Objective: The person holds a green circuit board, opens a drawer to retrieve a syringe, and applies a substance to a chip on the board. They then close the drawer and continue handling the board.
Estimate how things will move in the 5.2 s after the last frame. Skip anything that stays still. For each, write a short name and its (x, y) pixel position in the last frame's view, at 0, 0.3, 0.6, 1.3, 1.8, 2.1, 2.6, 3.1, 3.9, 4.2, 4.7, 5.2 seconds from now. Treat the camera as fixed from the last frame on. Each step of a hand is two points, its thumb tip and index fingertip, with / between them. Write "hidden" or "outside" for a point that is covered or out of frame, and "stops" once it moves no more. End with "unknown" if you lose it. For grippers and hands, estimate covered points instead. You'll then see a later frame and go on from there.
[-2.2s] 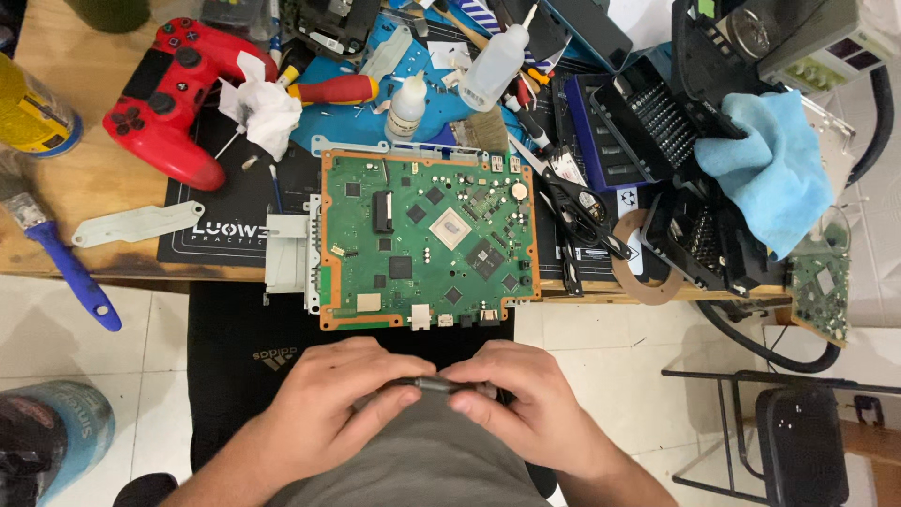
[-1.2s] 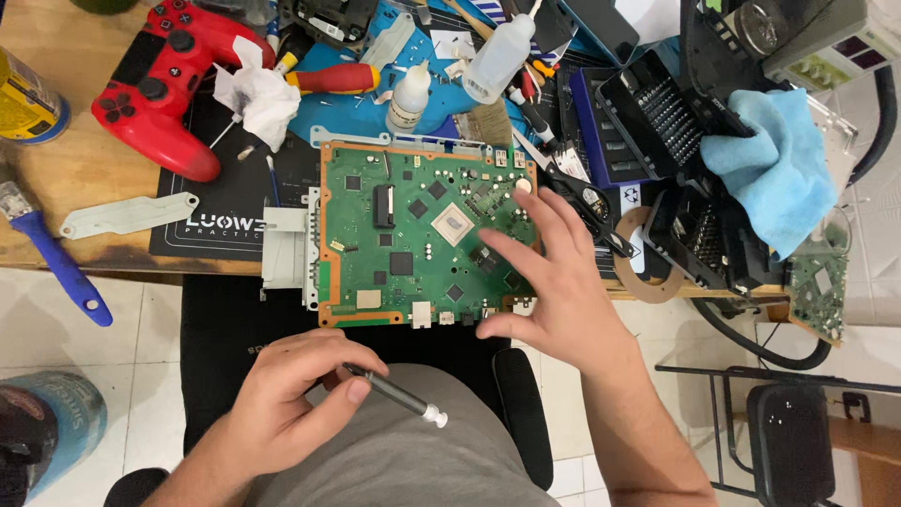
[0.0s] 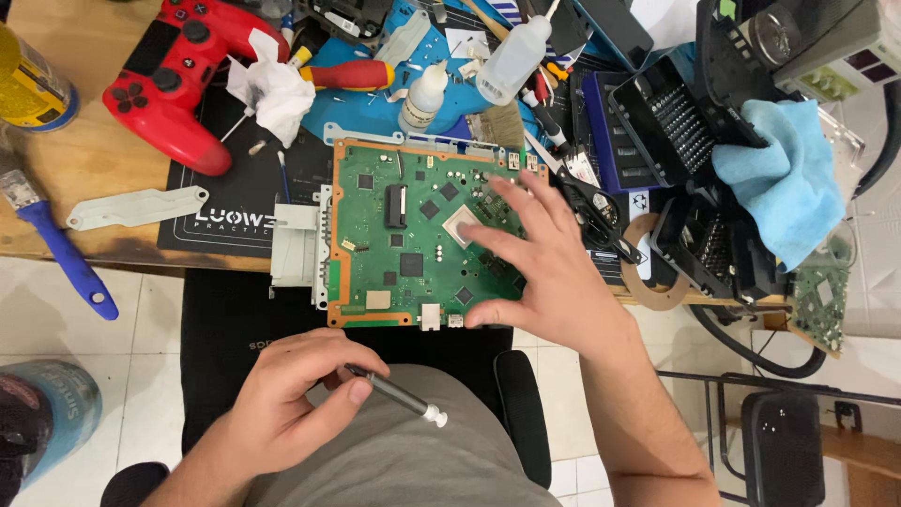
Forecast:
right hand: (470, 335)/(460, 238) (471, 338)/(464, 248) (471, 340)/(462, 248) (473, 336)/(459, 244) (468, 323)/(463, 230) (465, 317)/(468, 222) (471, 335)/(466, 234) (468, 326)/(468, 238) (473, 320)/(476, 229) (467, 321)/(468, 232) (463, 314)/(466, 223) (464, 309)/(470, 222)

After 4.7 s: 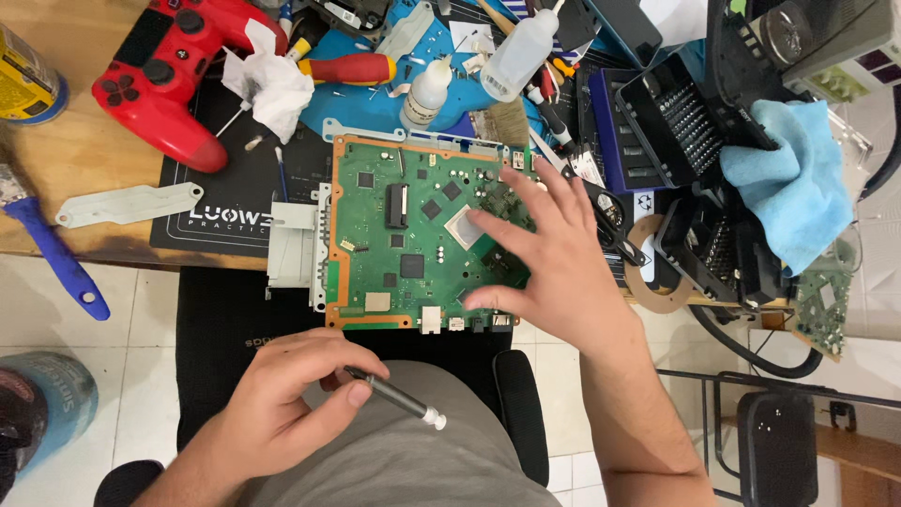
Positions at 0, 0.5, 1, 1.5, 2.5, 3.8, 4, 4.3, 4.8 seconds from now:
right hand: (464, 316)/(469, 223) (466, 311)/(473, 222) (459, 312)/(469, 217) (459, 329)/(461, 231) (459, 333)/(459, 231) (465, 334)/(458, 243) (465, 337)/(460, 244) (484, 326)/(485, 232) (481, 324)/(486, 228)

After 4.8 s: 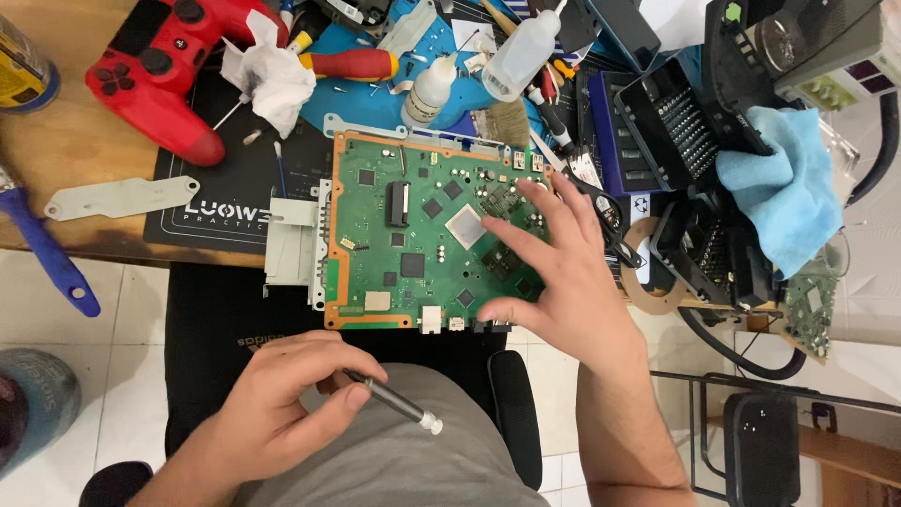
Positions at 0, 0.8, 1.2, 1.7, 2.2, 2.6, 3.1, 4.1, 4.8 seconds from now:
gray thermal paste syringe: (393, 400) (391, 399) (391, 397) (394, 397) (394, 398) (391, 397) (390, 398) (406, 398) (470, 257)
left hand: (366, 395)/(384, 388) (365, 395)/(382, 387) (365, 392)/(382, 385) (368, 391)/(384, 386) (368, 392)/(385, 387) (364, 391)/(381, 384) (364, 393)/(381, 388) (381, 394)/(397, 386) (445, 257)/(460, 256)
right hand: (481, 325)/(487, 229) (476, 316)/(479, 227) (475, 321)/(478, 226) (477, 338)/(475, 248) (482, 339)/(483, 242) (478, 336)/(479, 245) (514, 335)/(523, 229) (495, 351)/(501, 261) (491, 350)/(500, 257)

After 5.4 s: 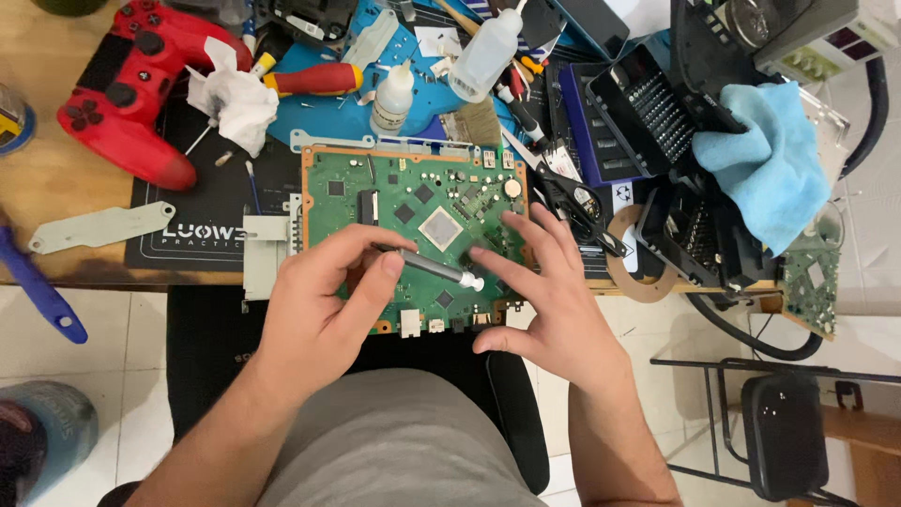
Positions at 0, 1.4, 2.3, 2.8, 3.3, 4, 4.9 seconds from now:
gray thermal paste syringe: (429, 266) (424, 264) (336, 225) (330, 222) (339, 229) stops
left hand: (398, 266)/(414, 264) (388, 261)/(405, 262) (273, 231)/(305, 217) (266, 236)/(295, 217) (277, 238)/(306, 219) stops
right hand: (478, 356)/(476, 262) (482, 350)/(481, 259) (573, 409)/(600, 270) (534, 392)/(540, 263) (468, 341)/(459, 237) (466, 333)/(459, 232) (458, 356)/(446, 251)

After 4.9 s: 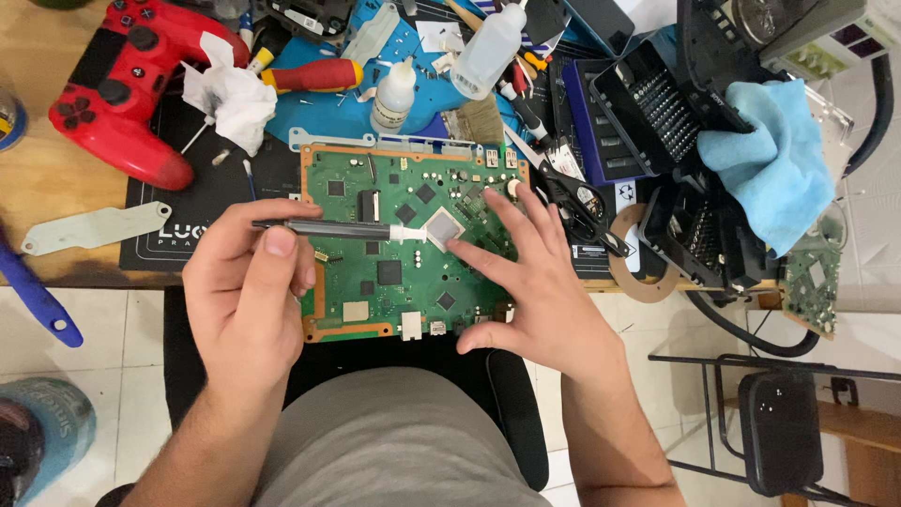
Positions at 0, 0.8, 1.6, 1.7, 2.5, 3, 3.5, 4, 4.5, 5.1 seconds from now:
gray thermal paste syringe: (342, 230) (340, 232) (341, 232) (343, 232) (412, 273) (505, 341) (583, 387) (662, 437) (752, 483) (782, 468)
left hand: (281, 235)/(311, 221) (279, 237)/(310, 223) (281, 236)/(311, 222) (281, 237)/(314, 223) (353, 284)/(381, 260) (449, 342)/(482, 319) (542, 370)/(567, 362) (631, 398)/(634, 399) (662, 398)/(664, 367) (654, 342)/(675, 310)
right hand: (461, 358)/(448, 252) (465, 343)/(457, 241) (474, 342)/(469, 237) (482, 348)/(476, 236) (818, 460)/(727, 305) (534, 386)/(682, 342) (573, 403)/(708, 383) (646, 447)/(769, 452) (736, 492)/outside (759, 471)/outside

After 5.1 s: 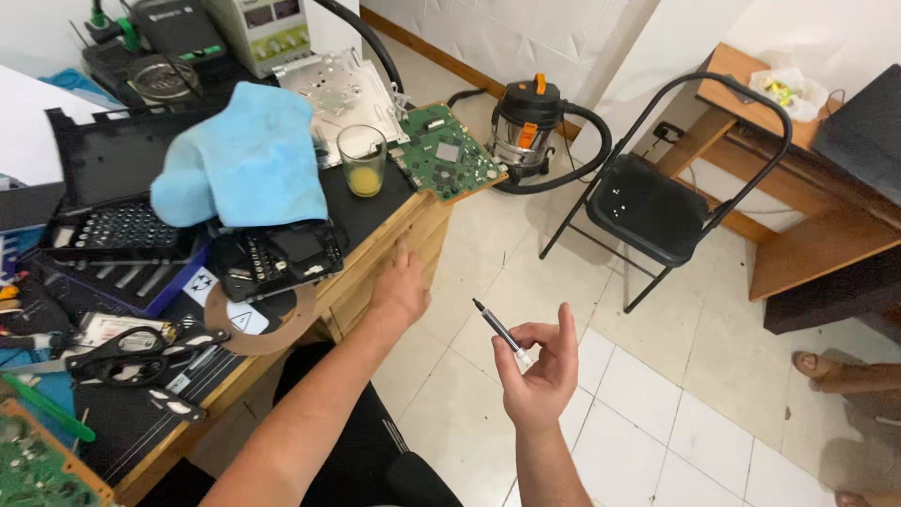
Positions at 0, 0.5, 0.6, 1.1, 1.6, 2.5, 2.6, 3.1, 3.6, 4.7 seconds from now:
gray thermal paste syringe: (501, 331) (519, 329) (523, 332) (475, 256) hidden hidden hidden hidden hidden hidden
wooden desk drawer: (380, 259) (384, 262) (381, 264) (419, 276) (419, 275) (404, 272) stops
left hand: (431, 301)/(418, 265) (431, 285)/(416, 261) (436, 289)/(418, 261) (481, 353)/(475, 310) (464, 355)/(464, 345) outside/(317, 502) outside outside outside outside
right hand: (501, 346)/(567, 313) (518, 342)/(579, 311) (516, 345)/(587, 313) (471, 272)/(509, 220) (503, 309)/(534, 275) (326, 454)/(326, 378) (287, 478)/(280, 398) outside outside outside

